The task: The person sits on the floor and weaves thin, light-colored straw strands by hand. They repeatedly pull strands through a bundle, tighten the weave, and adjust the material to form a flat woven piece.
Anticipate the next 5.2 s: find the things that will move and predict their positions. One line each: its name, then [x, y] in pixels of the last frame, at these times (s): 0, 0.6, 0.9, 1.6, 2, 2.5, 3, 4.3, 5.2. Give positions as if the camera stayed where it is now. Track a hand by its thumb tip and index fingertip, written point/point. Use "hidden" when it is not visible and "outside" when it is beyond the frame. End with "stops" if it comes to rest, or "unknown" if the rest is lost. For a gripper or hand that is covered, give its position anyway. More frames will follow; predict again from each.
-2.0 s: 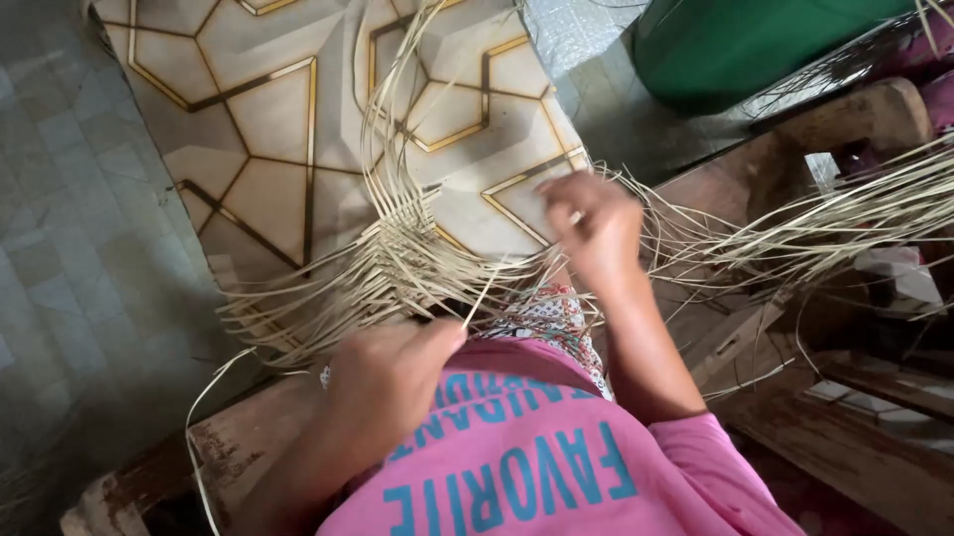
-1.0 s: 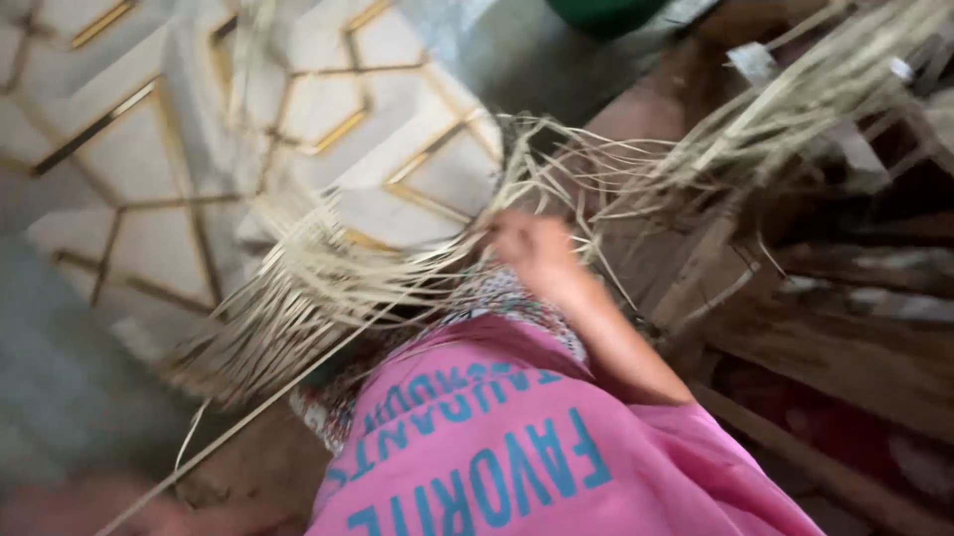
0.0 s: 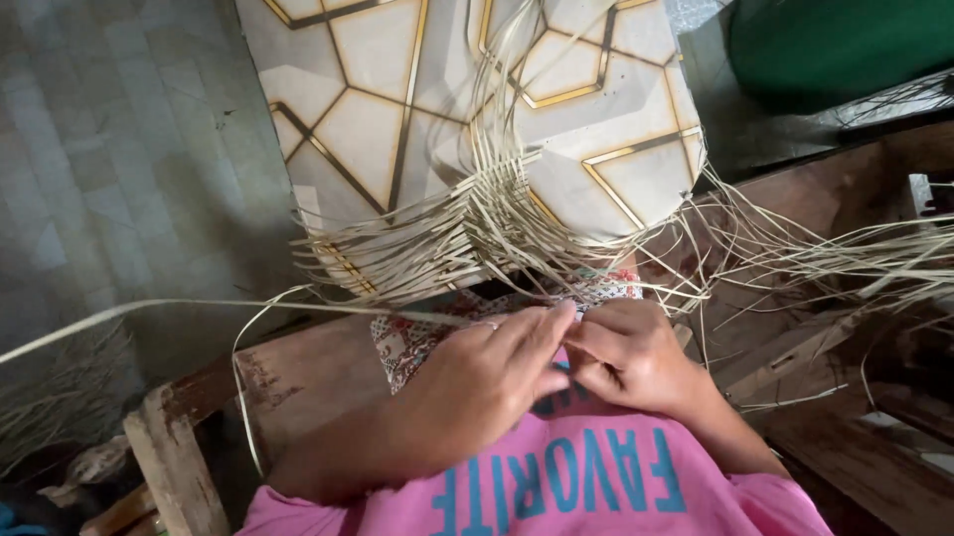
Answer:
long pale straw strand: [283, 305] [553, 406] [366, 326] [506, 212] [514, 230] [522, 256] [488, 224] [484, 229] [520, 226]
long pale straw strand: hidden hidden hidden hidden hidden [733, 352] [842, 312] [631, 269] [596, 273]
left hand: [565, 378]/[571, 311] [452, 438]/[452, 438] [302, 335]/[321, 313] [404, 308]/[409, 300] [436, 293]/[441, 287] [441, 305]/[450, 291] [456, 290]/[461, 277] [484, 306]/[499, 295] [466, 319]/[482, 309]
right hand: [582, 339]/[575, 349] [731, 250]/[715, 255] [792, 366]/[785, 375] [725, 370]/[780, 372] [723, 398]/[775, 413] [684, 368]/[697, 371] [828, 343]/[816, 319] [735, 396]/[795, 412] [727, 386]/[780, 398]

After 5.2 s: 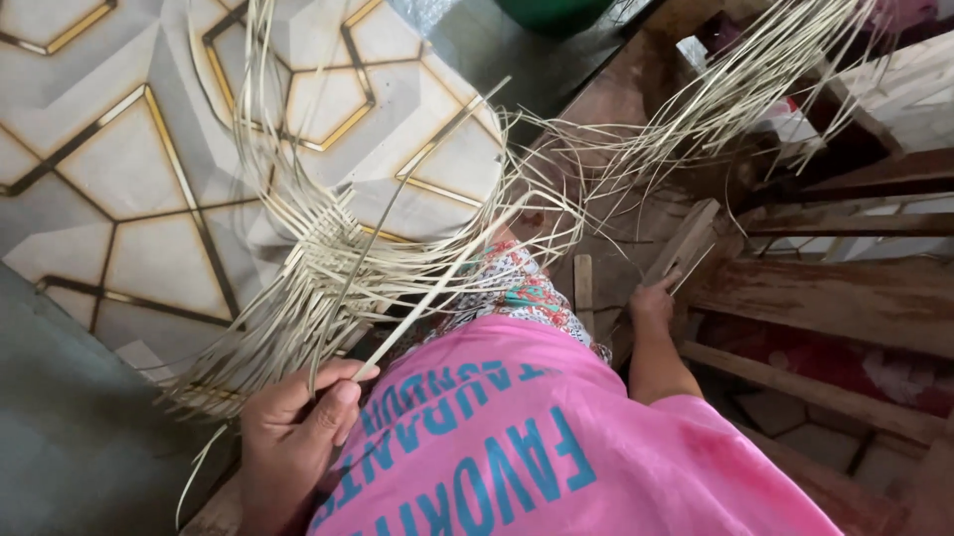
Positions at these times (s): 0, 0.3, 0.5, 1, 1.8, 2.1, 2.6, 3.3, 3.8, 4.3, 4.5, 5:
long pale straw strand: [355, 275] [291, 310] [268, 275] [322, 253] [367, 231] [379, 275] [70, 449] [277, 302] [146, 512] [70, 524] [39, 529] [326, 271]
long pale straw strand: [447, 278] [416, 276] [407, 280] [379, 297] [409, 342] [424, 353] [356, 308] [388, 280] [246, 348] [428, 274] [393, 269] [414, 288]
left hand: [350, 388]/[363, 369] [330, 381]/[360, 369] [330, 379]/[357, 355] [311, 352]/[312, 385] [389, 372]/[362, 379] [382, 401]/[368, 438] [205, 480]/[228, 498] [304, 353]/[331, 369] outside/[1, 519] [371, 346]/[379, 358] [213, 427]/[213, 427] [397, 306]/[415, 304]
right hand: [642, 286]/[683, 272] [636, 286]/[681, 270] [635, 285]/[680, 269] [609, 307]/[637, 297] [474, 295]/[477, 305] [473, 312]/[443, 321] [605, 220]/[653, 194] [612, 190]/[619, 189] [473, 234]/[460, 233] [490, 225]/[461, 230] [545, 143]/[536, 138] [441, 265]/[418, 253]

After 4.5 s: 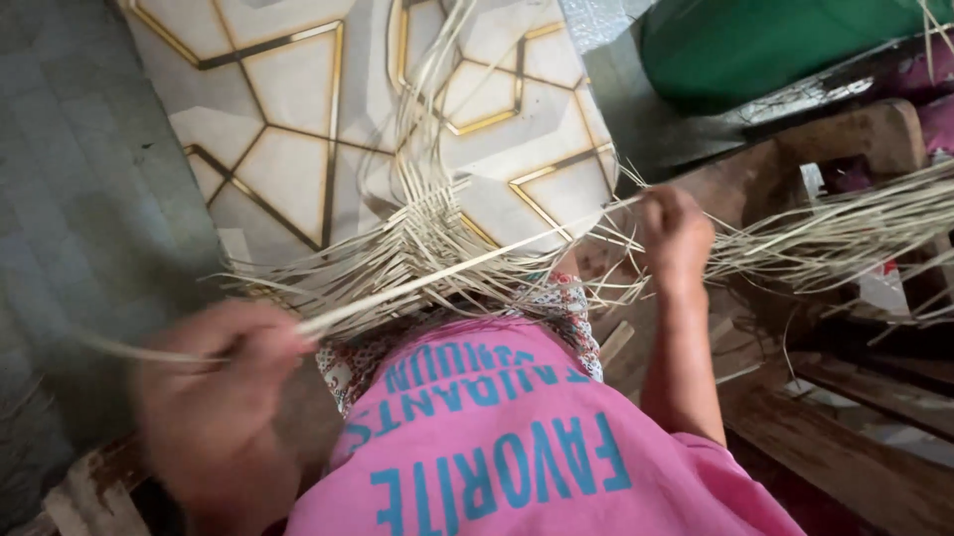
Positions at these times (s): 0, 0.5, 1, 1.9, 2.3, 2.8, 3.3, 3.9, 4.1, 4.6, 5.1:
long pale straw strand: [142, 353] [432, 240] hidden hidden hidden hidden hidden hidden hidden hidden hidden
long pale straw strand: [477, 261] [497, 287] [527, 270] [515, 260] [468, 234] [497, 227] [542, 234] [526, 233] [506, 254] [486, 254] [480, 261]
left hand: [295, 331]/[293, 332] [479, 296]/[494, 301] [368, 356]/[378, 373] [444, 282]/[451, 284] [420, 245]/[430, 252] [451, 252]/[453, 260] [491, 257]/[496, 258] [361, 249]/[387, 245] [466, 271]/[486, 255] [467, 264]/[472, 275] [458, 255]/[461, 256]
right hand: [650, 205]/[644, 197] [525, 277]/[511, 257] [698, 178]/[698, 163] [561, 274]/[534, 270] [770, 189]/[761, 177] [539, 252]/[520, 241] [541, 238]/[540, 242] [570, 222]/[572, 233] [524, 235]/[529, 241] [525, 255]/[525, 244] [495, 267]/[485, 256]

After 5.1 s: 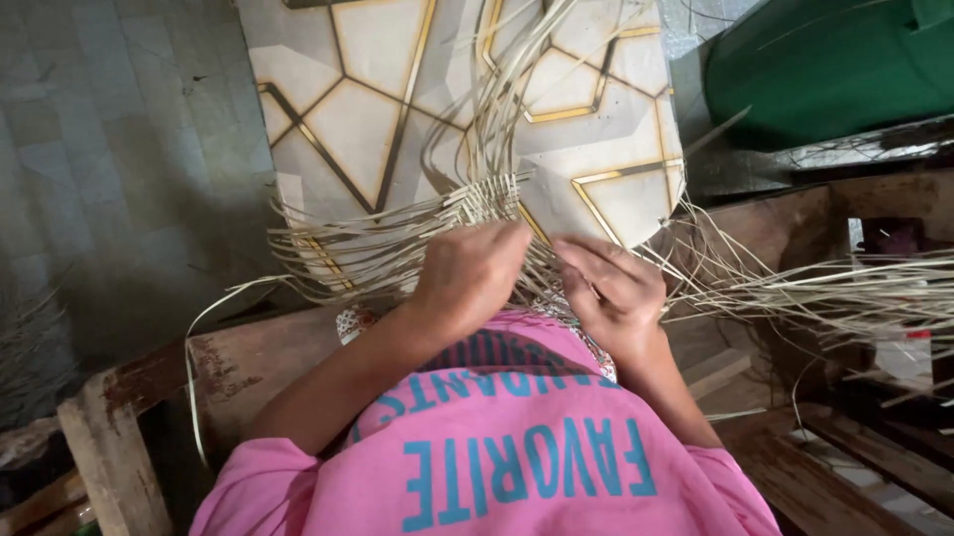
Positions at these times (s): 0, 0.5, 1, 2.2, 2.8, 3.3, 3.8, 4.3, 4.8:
long pale straw strand: [544, 250] [579, 272] [544, 237] [593, 219] [535, 172] [524, 171] [531, 162] [523, 161] [549, 153]
left hand: [521, 240]/[523, 242] [537, 294]/[545, 298] [501, 271]/[512, 287] [423, 230]/[434, 221] [477, 195]/[481, 201] [469, 184]/[460, 197] [466, 184]/[457, 187] [471, 188]/[464, 198] [451, 184]/[444, 208]
right hand: [561, 258]/[554, 246] [609, 211]/[598, 221] [637, 218]/[622, 215] [564, 224]/[555, 213] [554, 171]/[550, 163] [541, 170]/[538, 154] [519, 175]/[518, 163] [522, 172]/[520, 161] [606, 109]/[581, 121]

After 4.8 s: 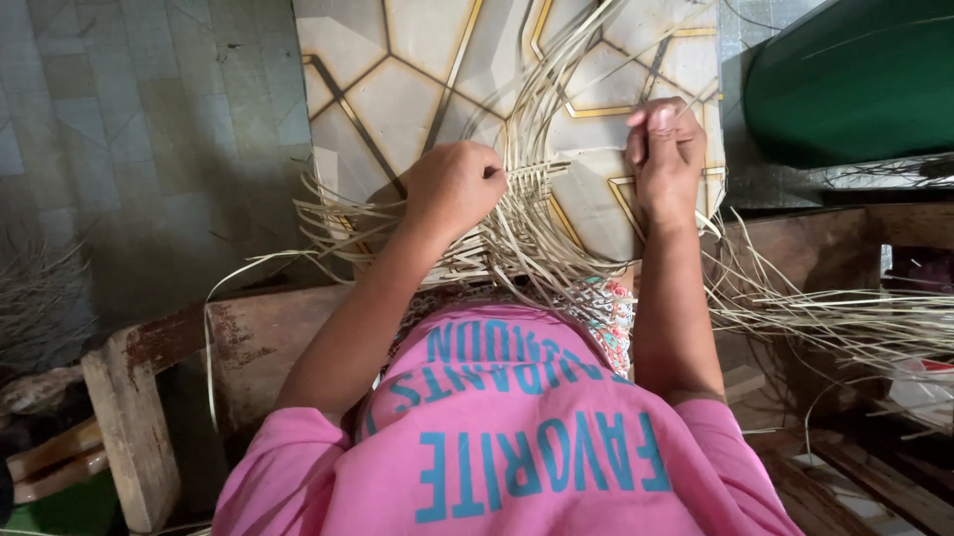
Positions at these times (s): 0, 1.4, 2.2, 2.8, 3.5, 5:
flat woven straw piece with loose ends: [511, 208] [510, 207] [494, 216] [493, 218] [497, 215] [525, 212]
long pale straw strand: [596, 150] [590, 154] hidden hidden hidden [647, 147]
left hand: [490, 173]/[482, 197] [493, 175]/[494, 187] [491, 174]/[504, 176] [493, 181]/[501, 181] [493, 175]/[492, 185] [508, 185]/[505, 191]
right hand: [663, 110]/[632, 120] [626, 137]/[621, 143] [504, 182]/[504, 170] [504, 184]/[504, 172] [512, 180]/[508, 169] [589, 159]/[574, 151]

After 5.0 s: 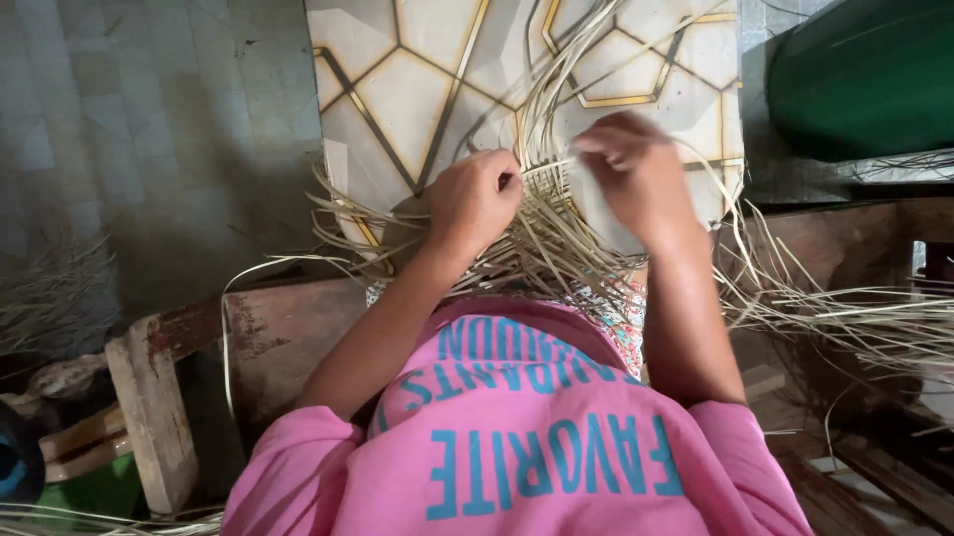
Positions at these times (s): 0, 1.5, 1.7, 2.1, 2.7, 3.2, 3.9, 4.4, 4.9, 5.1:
flat woven straw piece with loose ends: [531, 205] [514, 216] [514, 217] [516, 218] [521, 217] [528, 217] [536, 213] stops
long pale straw strand: [656, 138] [691, 152] stops
left hand: [514, 178]/[510, 185] [508, 178]/[509, 187] [508, 178]/[512, 184] [507, 175]/[514, 183] [513, 176]/[514, 169] [520, 183]/[517, 174] [525, 182]/[519, 178] stops
right hand: [596, 151]/[580, 143] [530, 181]/[524, 169] [530, 185]/[525, 171] [527, 184]/[529, 163] [532, 182]/[530, 179] [531, 179]/[530, 176] [542, 171]/[543, 164] [537, 179]/[539, 169] [547, 174]/[541, 171] [554, 199]/[543, 194]

